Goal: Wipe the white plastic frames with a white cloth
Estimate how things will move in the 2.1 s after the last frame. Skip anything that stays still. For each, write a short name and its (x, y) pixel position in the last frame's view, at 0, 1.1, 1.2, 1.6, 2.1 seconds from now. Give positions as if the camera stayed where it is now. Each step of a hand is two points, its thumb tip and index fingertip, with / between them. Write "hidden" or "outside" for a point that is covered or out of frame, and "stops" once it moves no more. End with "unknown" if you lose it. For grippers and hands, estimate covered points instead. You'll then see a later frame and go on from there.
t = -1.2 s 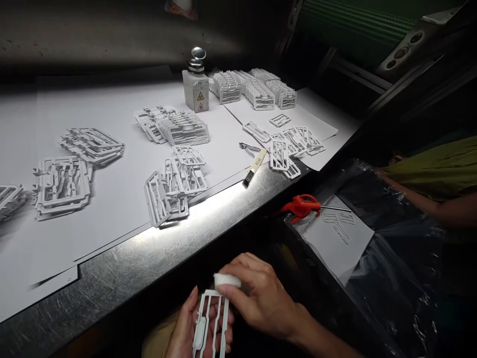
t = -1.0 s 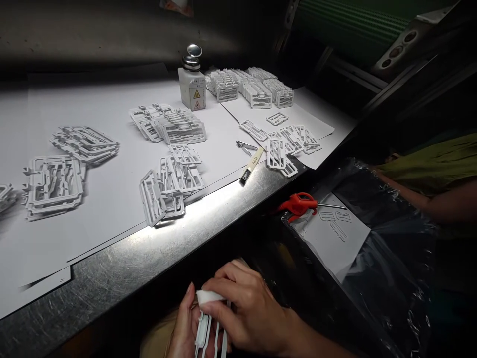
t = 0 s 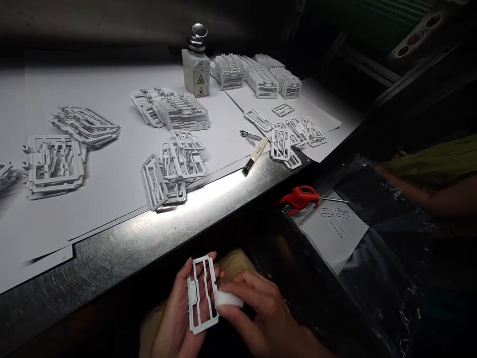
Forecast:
white cloth pad: (227, 299) (236, 306) (237, 306) (241, 253) (207, 267)
white plastic frame: (202, 293) (208, 285) (205, 294) (204, 297) (209, 302)
left hand: (198, 264)/(211, 255) (196, 260)/(215, 252) (195, 263)/(219, 257) (200, 264)/(222, 261) (199, 271)/(207, 265)

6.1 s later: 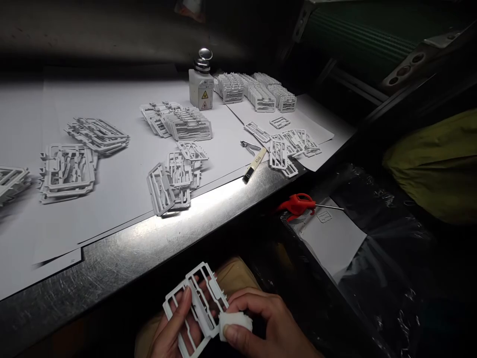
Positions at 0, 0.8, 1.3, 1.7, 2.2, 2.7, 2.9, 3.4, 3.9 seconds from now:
white cloth pad: (236, 324) (238, 313) (232, 264) (240, 334) (219, 337) (230, 311) (216, 352) (217, 288) (233, 273)
white plastic frame: (185, 320) (188, 311) (192, 316) (191, 306) (188, 307) (185, 308) (187, 305) (192, 308) (197, 311)
white plastic frame: (208, 297) (207, 307) (213, 308) (211, 298) (210, 295) (205, 300) (207, 294) (215, 305) (224, 316)
left hand: (195, 287)/(194, 278) (197, 290)/(205, 275) (206, 297)/(209, 280) (199, 290)/(209, 274) (197, 287)/(199, 269) (194, 293)/(197, 275) (200, 289)/(199, 271) unknown
right hand: (228, 333)/(224, 321) (233, 326)/(225, 311) (228, 271)/(222, 263) (234, 347)/(229, 336) (217, 357)/(211, 335) (223, 329)/(217, 308) outside/(205, 331) (219, 291)/(211, 286) (230, 282)/(224, 274)

